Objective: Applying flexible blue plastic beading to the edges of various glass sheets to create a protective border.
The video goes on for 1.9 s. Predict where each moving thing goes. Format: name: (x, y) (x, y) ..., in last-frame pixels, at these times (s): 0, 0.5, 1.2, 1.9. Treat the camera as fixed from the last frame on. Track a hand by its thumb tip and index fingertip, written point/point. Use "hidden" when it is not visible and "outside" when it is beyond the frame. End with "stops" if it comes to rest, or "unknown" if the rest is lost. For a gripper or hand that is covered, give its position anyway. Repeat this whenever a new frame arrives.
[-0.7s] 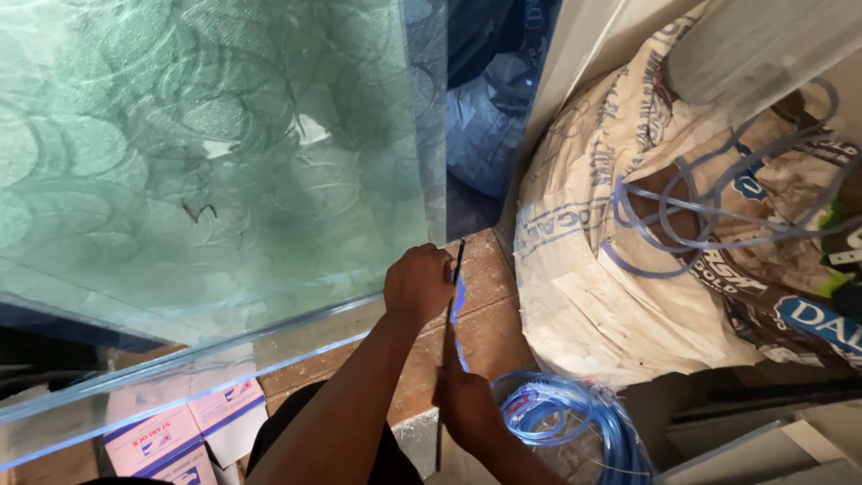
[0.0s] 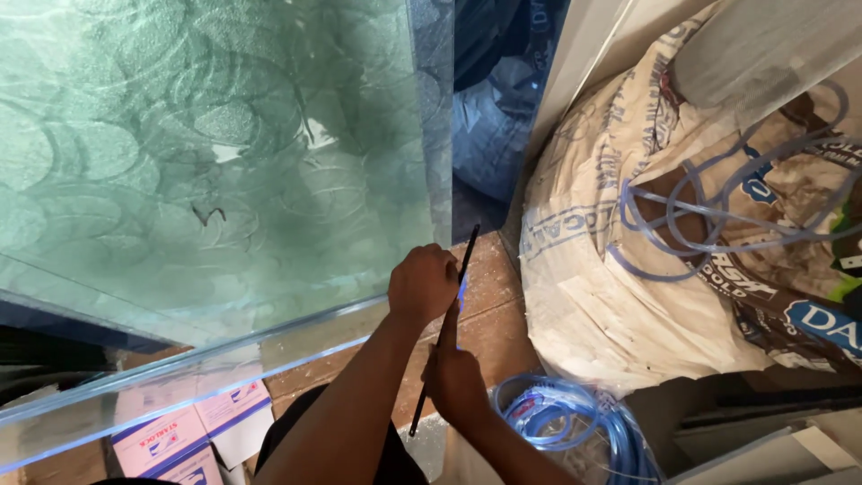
thin black hacksaw blade: (444, 330) (516, 262) (511, 280) (510, 252)
loose length of blue plastic beading: (469, 359) (472, 362) (472, 390) (491, 375)
long glass strip with blue edging: (222, 375) (222, 380) (221, 363) (189, 379)
left hand: (452, 267)/(451, 267) (459, 288)/(451, 277) (441, 274)/(440, 270) (426, 280)/(426, 266)
right hand: (435, 343)/(467, 286) (499, 290)/(504, 265) (504, 324)/(512, 321) (482, 269)/(483, 265)

